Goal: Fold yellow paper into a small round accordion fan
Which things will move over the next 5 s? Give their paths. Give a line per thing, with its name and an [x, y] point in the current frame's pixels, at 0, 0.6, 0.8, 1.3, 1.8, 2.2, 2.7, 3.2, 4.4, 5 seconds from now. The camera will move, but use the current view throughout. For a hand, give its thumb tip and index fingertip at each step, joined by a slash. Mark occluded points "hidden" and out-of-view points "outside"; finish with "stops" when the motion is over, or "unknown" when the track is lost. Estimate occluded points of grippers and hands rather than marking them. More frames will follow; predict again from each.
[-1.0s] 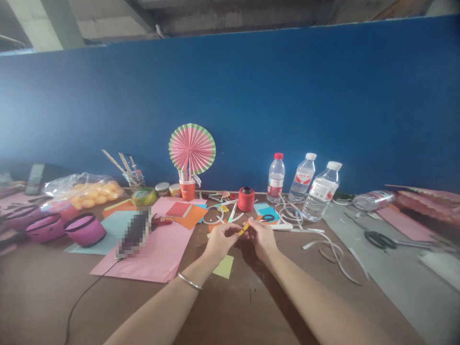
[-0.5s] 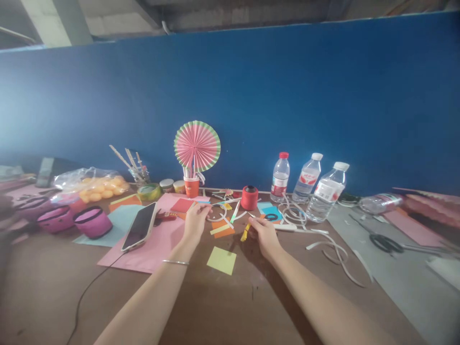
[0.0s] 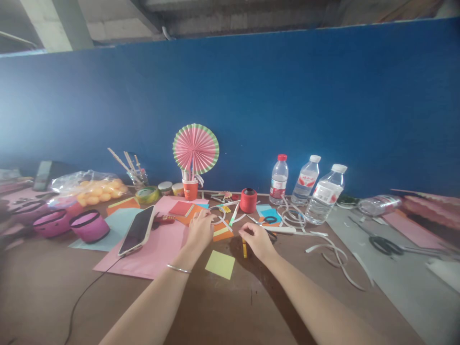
thin white tape roll: [218, 216] [232, 215] [238, 214] [237, 214] [237, 214] [238, 215] [236, 229] [235, 233] [229, 231] [213, 215]
left hand: [212, 223]/[217, 218] [227, 220]/[229, 218] [236, 228]/[239, 229] [238, 232]/[242, 231] [236, 231]/[239, 229] [236, 230]/[241, 228] [235, 226]/[233, 232] [232, 225]/[232, 237] [231, 231]/[231, 235] [217, 220]/[217, 221]
right hand: [241, 231]/[242, 235] [245, 227]/[240, 224] [246, 226]/[244, 213] [246, 226]/[243, 216] [243, 225]/[246, 220] [245, 225]/[248, 218] [252, 218]/[250, 221] [250, 222]/[260, 216] [238, 231]/[239, 233] [247, 226]/[247, 211]

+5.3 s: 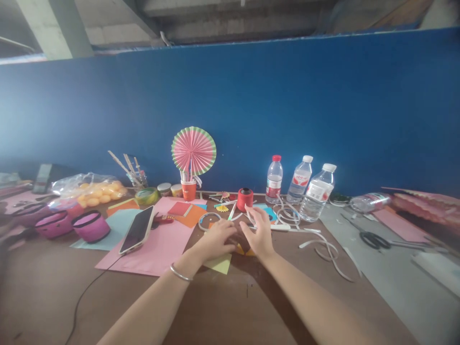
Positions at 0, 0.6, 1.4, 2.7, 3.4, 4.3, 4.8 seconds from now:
yellow accordion-folded paper: [244, 251] [234, 226] [229, 228] [235, 234] [237, 232] stops
short strip of white tape: [243, 216] [242, 215] [234, 221] [234, 221] [234, 221] [232, 223] [231, 224]
left hand: [236, 247]/[241, 238] [227, 227]/[231, 231] [226, 228]/[228, 223] [232, 226]/[234, 220] [234, 227]/[235, 220] [233, 226]/[235, 224] [229, 222]/[230, 222]
right hand: [245, 222]/[246, 208] [240, 221]/[245, 206] [235, 226]/[233, 228] [237, 225]/[244, 226] [236, 224]/[244, 228] [236, 226]/[243, 231] [234, 227]/[237, 234]

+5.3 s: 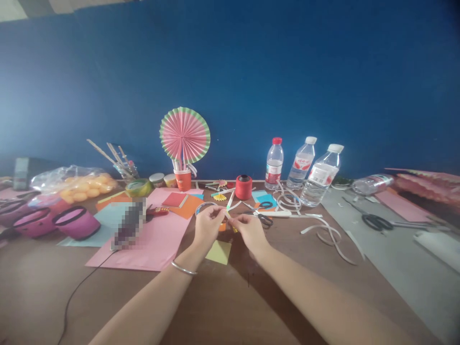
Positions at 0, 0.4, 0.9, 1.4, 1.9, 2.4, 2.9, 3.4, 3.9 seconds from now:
yellow accordion-folded paper: [232, 224] [233, 223] [231, 220] [229, 219] [229, 219] [229, 219] [231, 215] [226, 215] [226, 214]
left hand: [225, 210]/[226, 211] [225, 208]/[226, 203] [231, 215]/[228, 208] [228, 211]/[223, 204] [229, 212]/[225, 206] [228, 211]/[223, 206] [233, 215]/[226, 204] [226, 212]/[219, 204] [225, 209]/[216, 203]

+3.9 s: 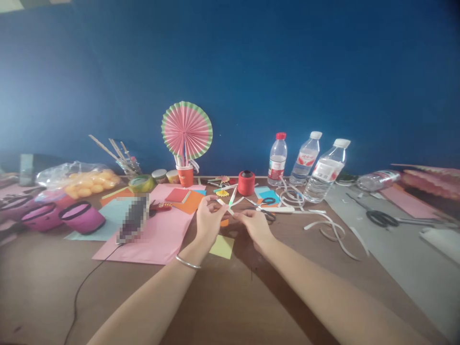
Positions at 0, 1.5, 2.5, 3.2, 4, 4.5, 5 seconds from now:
left hand: [227, 205]/[218, 199] [221, 203]/[213, 201] [232, 208]/[225, 204] [231, 207]/[225, 202] [233, 211]/[229, 205] stops
right hand: [235, 214]/[236, 221] [240, 209]/[239, 210] [234, 213]/[236, 218] [236, 211]/[238, 218] [239, 214]/[234, 213] stops

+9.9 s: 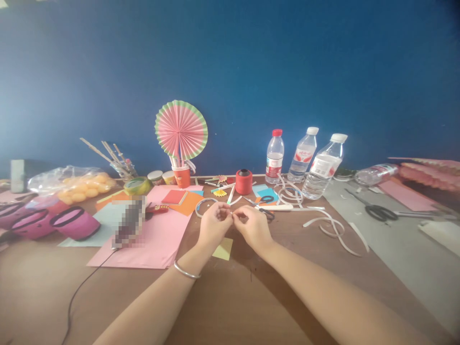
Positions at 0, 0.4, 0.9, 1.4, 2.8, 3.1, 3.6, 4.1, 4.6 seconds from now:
yellow accordion-folded paper: [232, 214] [232, 214] [232, 214] [231, 213] [231, 212] [232, 212] [232, 212] [232, 211] [216, 205]
left hand: [231, 216]/[230, 209] [231, 215]/[229, 209] [231, 215]/[229, 209] [229, 214]/[228, 207] [231, 214]/[228, 207] [231, 212]/[227, 204] [230, 211]/[227, 204] [232, 212]/[226, 204] [212, 201]/[205, 200]

